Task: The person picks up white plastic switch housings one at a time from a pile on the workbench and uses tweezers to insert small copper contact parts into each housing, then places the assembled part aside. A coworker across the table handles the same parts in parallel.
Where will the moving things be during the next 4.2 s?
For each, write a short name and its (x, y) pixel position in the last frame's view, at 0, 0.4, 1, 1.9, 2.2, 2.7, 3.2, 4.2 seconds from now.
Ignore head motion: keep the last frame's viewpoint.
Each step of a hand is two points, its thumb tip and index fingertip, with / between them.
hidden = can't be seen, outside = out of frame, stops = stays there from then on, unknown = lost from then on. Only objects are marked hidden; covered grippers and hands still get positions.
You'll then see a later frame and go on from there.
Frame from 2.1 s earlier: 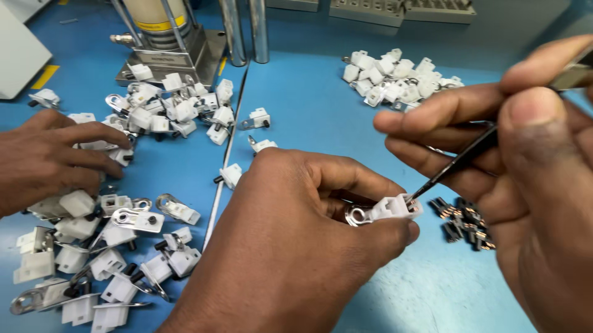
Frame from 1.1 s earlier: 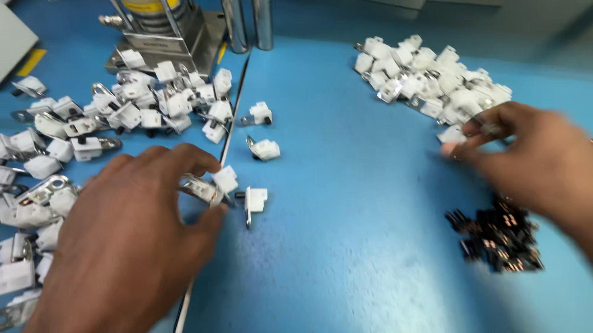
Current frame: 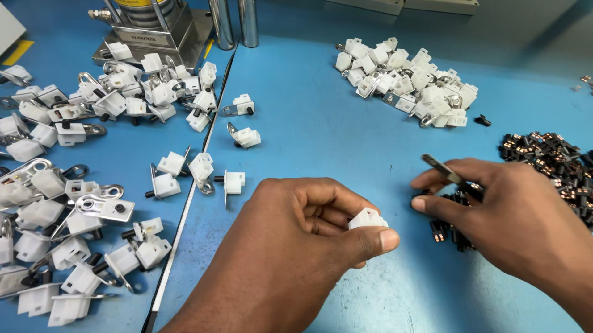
black metal tweezers: (456, 179) (533, 143) (529, 148) (465, 117) (498, 126) (431, 88) (439, 94) (511, 152)
white switch housing with metal tab: (368, 220) (379, 193) (379, 199) (387, 162) (392, 178) (189, 226) stops
white switch housing with metal tab: hidden hidden hidden hidden hidden (410, 108) (411, 106) (363, 192)
black and copper contact part: (419, 194) (418, 165) (386, 191) (394, 163) hidden hidden hidden hidden
left hand: (389, 239)/(368, 244) (401, 209)/(388, 210) (398, 226)/(381, 217) (412, 194)/(394, 190) (415, 202)/(400, 189) (232, 194)/(219, 173) (402, 122)/(377, 116) (396, 215)/(368, 210)
right hand: (426, 211)/(436, 199) (431, 163)/(450, 153) (478, 57)/(443, 79) (521, 62)/(451, 69) (479, 40)/(431, 68) (412, 124)/(438, 108) (411, 116)/(430, 97) (422, 194)/(438, 182)

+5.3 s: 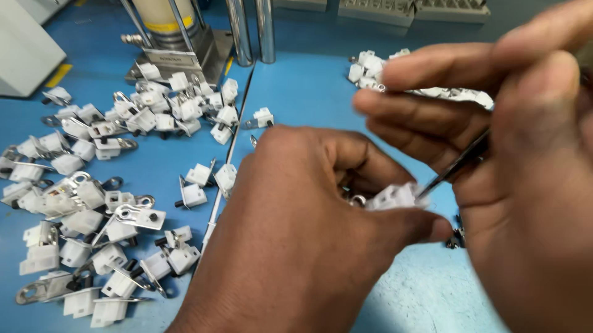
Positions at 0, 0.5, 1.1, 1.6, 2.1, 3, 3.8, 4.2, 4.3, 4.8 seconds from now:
black metal tweezers: (468, 155) (409, 94) (448, 263) (479, 225) (483, 181) (481, 176) (503, 137) (511, 141) (500, 151) (464, 161)
white switch housing with metal tab: (394, 199) (259, 191) (226, 174) stops
white switch housing with metal tab: hidden (381, 107) (361, 276) (372, 247) (382, 201) (408, 202) (408, 174) (404, 186) (409, 185) (382, 191)
black and copper contact part: hidden hidden hidden hidden (402, 216) (430, 199) (437, 180) (423, 191) (432, 189) hidden
left hand: (425, 241)/(402, 219) (282, 211)/(265, 205) (388, 293)/(373, 266) (400, 269)/(380, 259) (410, 233)/(401, 220) (445, 223)/(427, 215) (450, 199)/(429, 199) (450, 214)/(426, 200) (450, 213)/(427, 199) (421, 207)/(411, 209)
right hand: (541, 58)/(489, 59) (389, 117)/(414, 116) (385, 263)/(393, 242) (449, 236)/(456, 225) (431, 206)/(438, 193) (536, 34)/(445, 81) (557, 73)/(477, 85) (564, 13)/(441, 79) (568, 46)/(457, 93) (524, 101)/(485, 106)

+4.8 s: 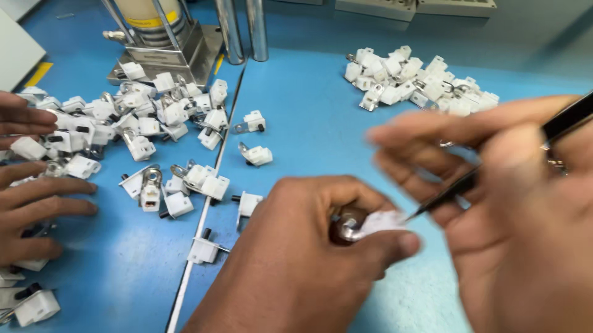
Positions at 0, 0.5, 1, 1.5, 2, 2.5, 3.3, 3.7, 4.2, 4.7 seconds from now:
black metal tweezers: (468, 180) (406, 70) (490, 232) outside (491, 216) (590, 151) (433, 185) (396, 193) (523, 139) (505, 174)
white switch housing with metal tab: (375, 224) (252, 225) (181, 226) stops
white switch housing with metal tab: hidden (370, 85) (367, 261) (429, 239) (415, 211) (454, 240) (248, 199) (208, 202) stops
white switch housing with metal tab: hidden hidden (403, 131) (403, 131) (403, 131) (403, 131) (400, 123) (361, 244) (386, 259) (395, 225)
black and copper contact part: hidden hidden (453, 244) (476, 189) (416, 194) (446, 214) hidden hidden hidden hidden
black and copper contact part: hidden hidden hidden hidden hidden hidden hidden hidden (491, 164) (417, 223)
left hand: (420, 228)/(409, 228) (312, 188)/(283, 148) (390, 289)/(366, 263) (449, 265)/(411, 244) (444, 205)/(423, 208) (479, 257)/(436, 242) (281, 207)/(262, 203) (385, 249)/(369, 238) (415, 280)/(396, 262) (406, 245)/(411, 219)
right hand: (540, 119)/(494, 119) (367, 107)/(378, 100) (457, 253)/(475, 249) (459, 208)/(463, 201) (460, 181)/(446, 200) outside/(562, 31) (405, 133)/(413, 116) (401, 257)/(398, 207) (490, 178)/(502, 182) (440, 217)/(464, 232)

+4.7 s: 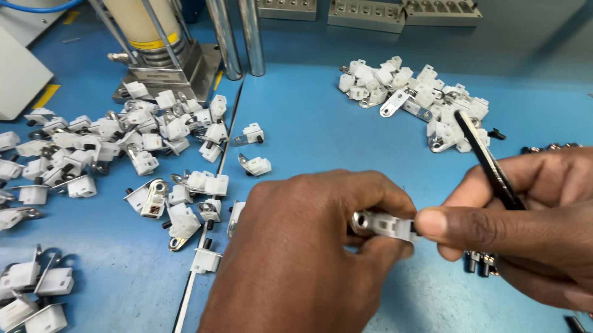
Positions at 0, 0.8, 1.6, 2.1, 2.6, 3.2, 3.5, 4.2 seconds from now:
black metal tweezers: (496, 176) (540, 192) (506, 167) (496, 202) (560, 197) (494, 210) (534, 187) (448, 121)
white switch housing with metal tab: (387, 226) (417, 272) (204, 216) (204, 216) (204, 216) (204, 216) (204, 216) hidden
white switch housing with metal tab: hidden hidden (439, 184) (394, 278) (412, 266) (403, 258) (419, 282) (229, 208)
black and copper contact part: (414, 227) (439, 252) hidden hidden hidden hidden hidden hidden
black and copper contact part: hidden hidden hidden hidden (430, 214) (419, 234) (439, 258) hidden
left hand: (401, 246)/(405, 221) (451, 290)/(420, 258) (413, 209)/(385, 184) (431, 280)/(406, 262) (451, 256)/(435, 222) (427, 257)/(418, 234) (433, 292)/(417, 261) (276, 221)/(258, 199)
right hand: (435, 220)/(460, 234) outside/(509, 107) (448, 194)/(452, 172) (447, 217)/(457, 209) (483, 218)/(488, 213) (486, 193)/(470, 190) outside/(574, 113) (438, 147)/(459, 149)

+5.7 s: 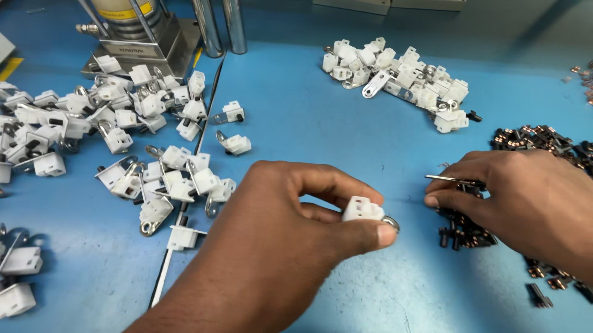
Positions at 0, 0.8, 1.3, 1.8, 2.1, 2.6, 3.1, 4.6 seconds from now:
black metal tweezers: (459, 181) (543, 194) (565, 119) (449, 153) (450, 92) (466, 98) (532, 83) hidden
white switch housing with metal tab: (365, 212) (414, 173) (417, 196) (387, 180) (378, 145) (399, 148) (256, 200) hidden
black and copper contact part: hidden (441, 148) (427, 188) (396, 179) (388, 140) (408, 139) hidden hidden
left hand: (396, 233)/(375, 228) (444, 181)/(425, 188) (450, 227)/(423, 225) (427, 201)/(403, 190) (412, 158)/(390, 162) (437, 167)/(413, 155) (286, 218)/(271, 207) (415, 237)/(396, 223)
right hand: (442, 206)/(451, 202) (482, 125)/(465, 155) outside/(567, 5) unknown

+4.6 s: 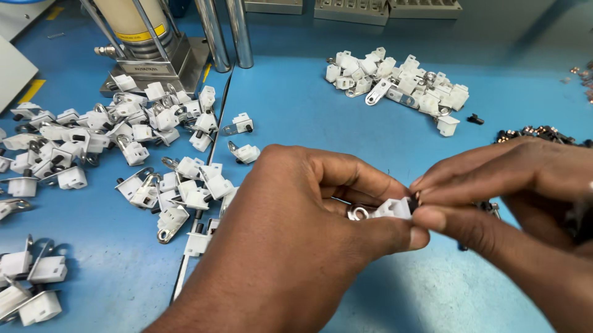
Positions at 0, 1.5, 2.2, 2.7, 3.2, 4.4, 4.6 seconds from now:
black metal tweezers: hidden (442, 144) (503, 116) (473, 206) (502, 157) (430, 239) (515, 205)
white switch housing with metal tab: (387, 211) (389, 176) hidden hidden hidden hidden hidden
white switch housing with metal tab: (447, 124) hidden (456, 131) (377, 200) (367, 219) (256, 292) (198, 228)
left hand: (424, 236)/(405, 223) (417, 196)/(408, 171) (278, 159)/(261, 122) (413, 218)/(392, 210) (404, 250)/(383, 238) (271, 327)/(277, 297) (205, 245)/(185, 236)
right hand: (447, 206)/(446, 194) (442, 7)/(378, 75) (445, 146)/(451, 151) (450, 229)/(459, 226) (448, 197)/(445, 188) (505, 216)/(471, 186) (480, 213)/(484, 205)

